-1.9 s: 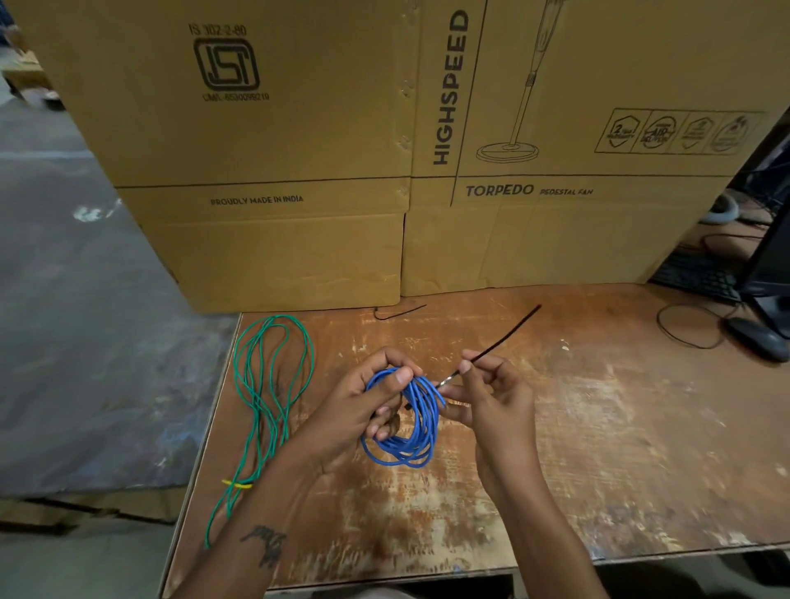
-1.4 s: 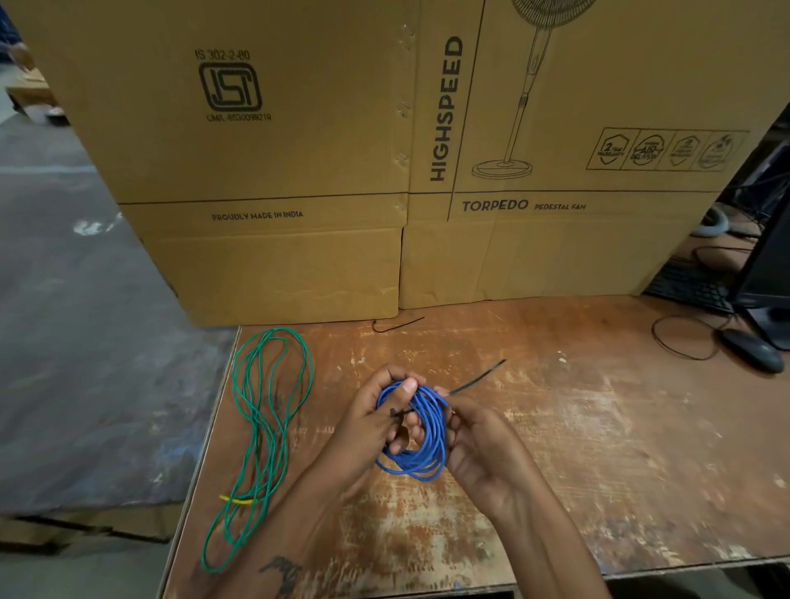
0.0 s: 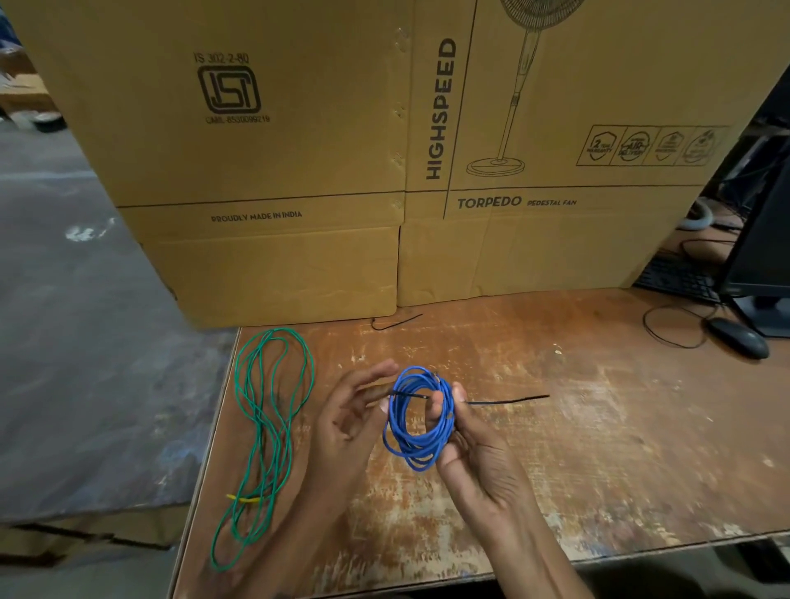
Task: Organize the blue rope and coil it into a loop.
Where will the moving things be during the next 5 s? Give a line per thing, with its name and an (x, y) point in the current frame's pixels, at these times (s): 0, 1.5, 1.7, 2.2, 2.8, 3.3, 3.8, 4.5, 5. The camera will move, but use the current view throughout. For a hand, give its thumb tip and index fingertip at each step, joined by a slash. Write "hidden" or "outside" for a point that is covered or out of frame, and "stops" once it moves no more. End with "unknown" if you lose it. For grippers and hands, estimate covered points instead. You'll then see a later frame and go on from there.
blue rope: (420, 417) (418, 426) (418, 433) (420, 434) (429, 444) (423, 433) (432, 450) (422, 446) (420, 450)
black zip tie: (469, 401) (446, 398) (444, 403) (443, 413) (459, 408) (450, 410) (449, 403) (452, 422) (450, 427)
left hand: (387, 400)/(392, 374) (399, 383)/(408, 391) (399, 389)/(410, 394) (404, 392)/(412, 401) (423, 403)/(433, 411) (419, 394)/(420, 395) (416, 401)/(418, 401) (404, 392)/(411, 397) (405, 397)/(412, 400)
right hand: (447, 398)/(438, 385) (416, 398)/(427, 387) (416, 405)/(423, 408) (419, 405)/(426, 411) (436, 403)/(441, 412) (440, 407)/(421, 410) (460, 383)/(463, 345) (429, 411)/(432, 402) (425, 413)/(430, 408)

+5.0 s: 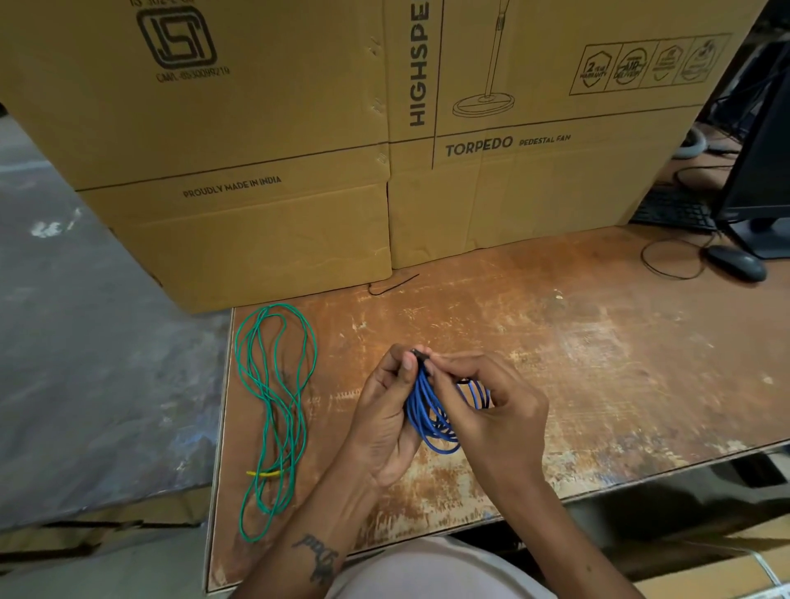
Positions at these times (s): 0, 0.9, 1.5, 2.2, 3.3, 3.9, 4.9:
blue rope: (436, 408) (437, 418) (440, 420) (439, 422) (446, 420) (447, 424) (446, 439)
black zip tie: (464, 382) (467, 395) (470, 393) (434, 372) (446, 384) (444, 375) (437, 373)
left hand: (415, 357)/(422, 359) (426, 366)/(429, 367) (424, 371)/(428, 372) (432, 371)/(430, 370) (428, 375)/(427, 379) (438, 380)/(437, 376) (451, 393)/(447, 396)
right hand: (438, 370)/(442, 365) (442, 383)/(450, 382) (442, 383)/(450, 382) (445, 382)/(438, 368) (464, 379)/(465, 366) (469, 384)/(481, 361) (441, 378)/(441, 381)

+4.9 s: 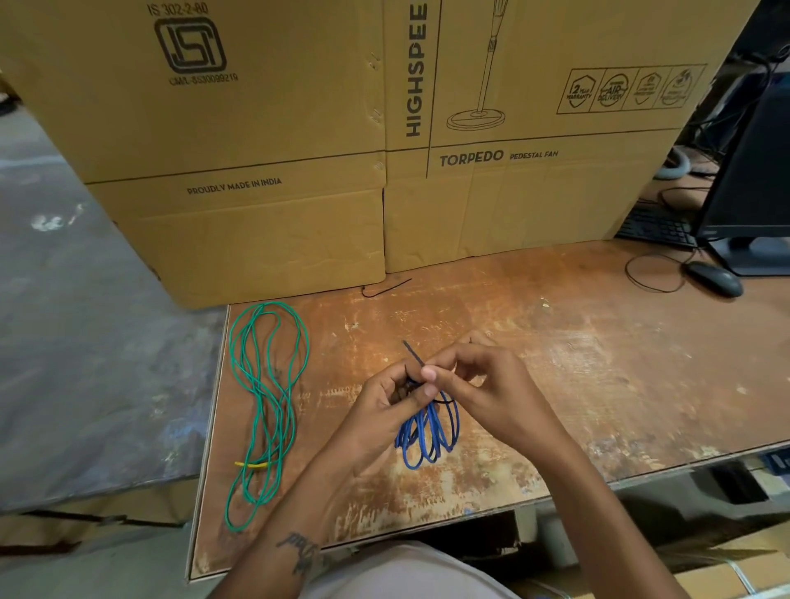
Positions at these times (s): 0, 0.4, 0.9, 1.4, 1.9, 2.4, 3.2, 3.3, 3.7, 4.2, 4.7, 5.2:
blue rope: (428, 430) (442, 449) (426, 426) (415, 408) (419, 399) (420, 408) (430, 377) (434, 379) (446, 375) (475, 369) (525, 301) (519, 302)
black zip tie: (422, 366) (426, 355) (435, 342) (395, 338) (417, 336) (368, 351) (416, 326) (421, 323) (437, 328) (477, 329) (537, 270) (539, 268)
left hand: (435, 386)/(431, 389) (450, 404)/(450, 401) (428, 401)/(429, 394) (423, 375)/(412, 380) (428, 368)/(417, 364) (422, 381)/(417, 355) (424, 350)/(425, 366) (441, 356)/(438, 367) (433, 348)/(455, 366) (458, 360)/(459, 368) (511, 288)/(503, 290) (509, 291)/(501, 289)
right hand: (426, 369)/(425, 373) (417, 338)/(414, 352) (436, 329)/(425, 333) (418, 361)/(418, 362) (425, 351)/(422, 340) (433, 357)/(416, 367) (446, 359)/(433, 361) (443, 365)/(442, 361) (463, 359)/(457, 362) (493, 351)/(485, 360) (541, 294)/(542, 296) (537, 298)/(533, 299)

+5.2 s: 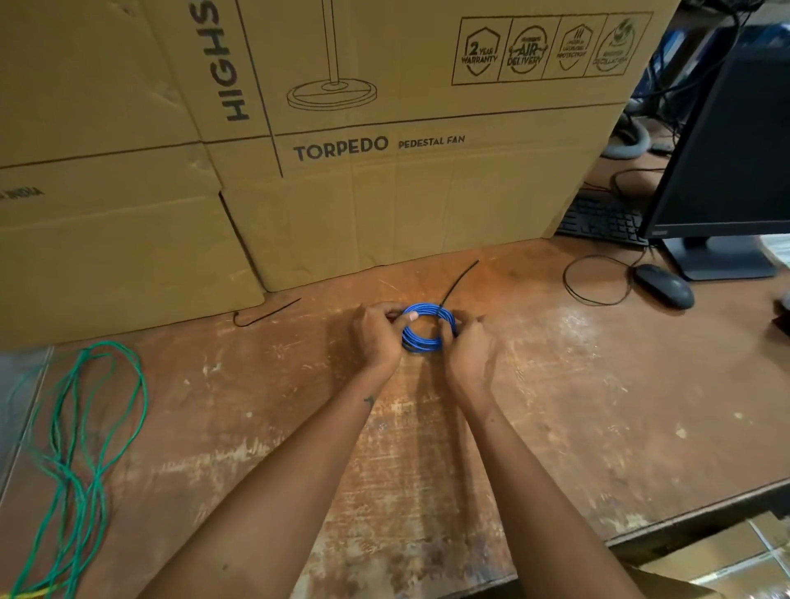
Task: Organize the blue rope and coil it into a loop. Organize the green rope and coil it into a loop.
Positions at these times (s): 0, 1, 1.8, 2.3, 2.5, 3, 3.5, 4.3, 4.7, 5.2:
green rope with yellow tip: (77, 475) (77, 475) (91, 478) (87, 486) (87, 483) (50, 519) outside outside outside outside
left hand: (416, 315)/(408, 310) (67, 506)/(53, 493) outside/(24, 578) outside/(34, 558) outside/(38, 585) outside outside outside outside outside
right hand: (449, 321)/(448, 321) (135, 515)/(117, 510) (106, 558)/(99, 538) (52, 587)/(92, 557) outside/(85, 566) outside outside outside outside outside

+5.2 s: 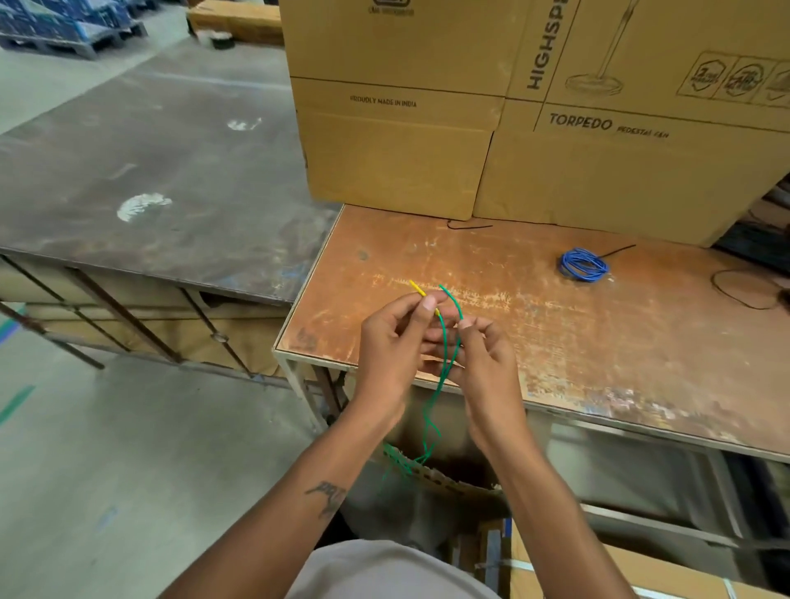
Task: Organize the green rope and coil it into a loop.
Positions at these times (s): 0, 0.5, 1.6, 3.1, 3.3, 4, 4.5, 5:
green rope with yellow tip: (431, 408) (423, 382) (420, 281) (455, 309) (465, 311) (442, 307) (446, 288) (439, 301)
left hand: (430, 301)/(445, 301) (424, 257)/(442, 261) (398, 230)/(415, 248) (451, 255)/(453, 282) (455, 278)/(464, 301) (434, 243)/(438, 241) (438, 218)/(442, 231) (449, 272)/(466, 288)
right hand: (463, 322)/(454, 323) (480, 290)/(458, 270) (426, 226)/(425, 206) (481, 302)/(469, 304) (475, 266)/(456, 256) (437, 275)/(455, 287) (483, 280)/(491, 311) (444, 264)/(434, 260)

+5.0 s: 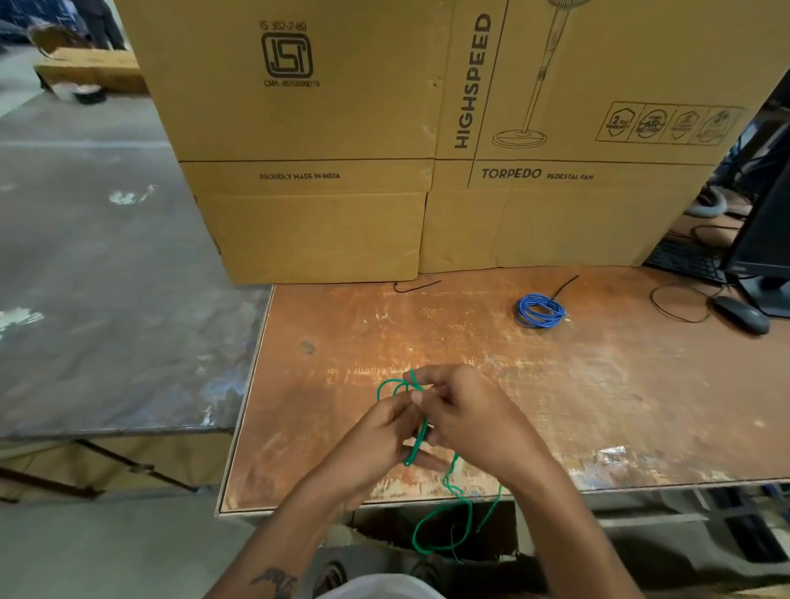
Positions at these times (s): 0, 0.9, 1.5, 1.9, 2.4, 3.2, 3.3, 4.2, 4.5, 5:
green rope with yellow tip: (423, 438) (419, 405) (404, 400) (412, 401) (434, 367) (433, 363) (438, 368) (413, 383) (408, 400) (405, 364)
left hand: (428, 398)/(450, 413) (423, 379)/(442, 396) (363, 298)/(368, 307) (379, 307)/(386, 319) (322, 277)/(331, 287) (353, 275)/(365, 287) (368, 279)/(377, 291) (426, 381)/(432, 403) (411, 363)/(438, 378) (386, 307)/(398, 316)
right hand: (419, 390)/(405, 383) (417, 402)/(417, 390) (412, 445)/(428, 479) (412, 429)/(408, 411) (451, 377)/(432, 405) (451, 341)/(420, 320) (439, 334)/(404, 333) (450, 364)/(447, 335) (443, 356)/(458, 342) (410, 390)/(436, 379)

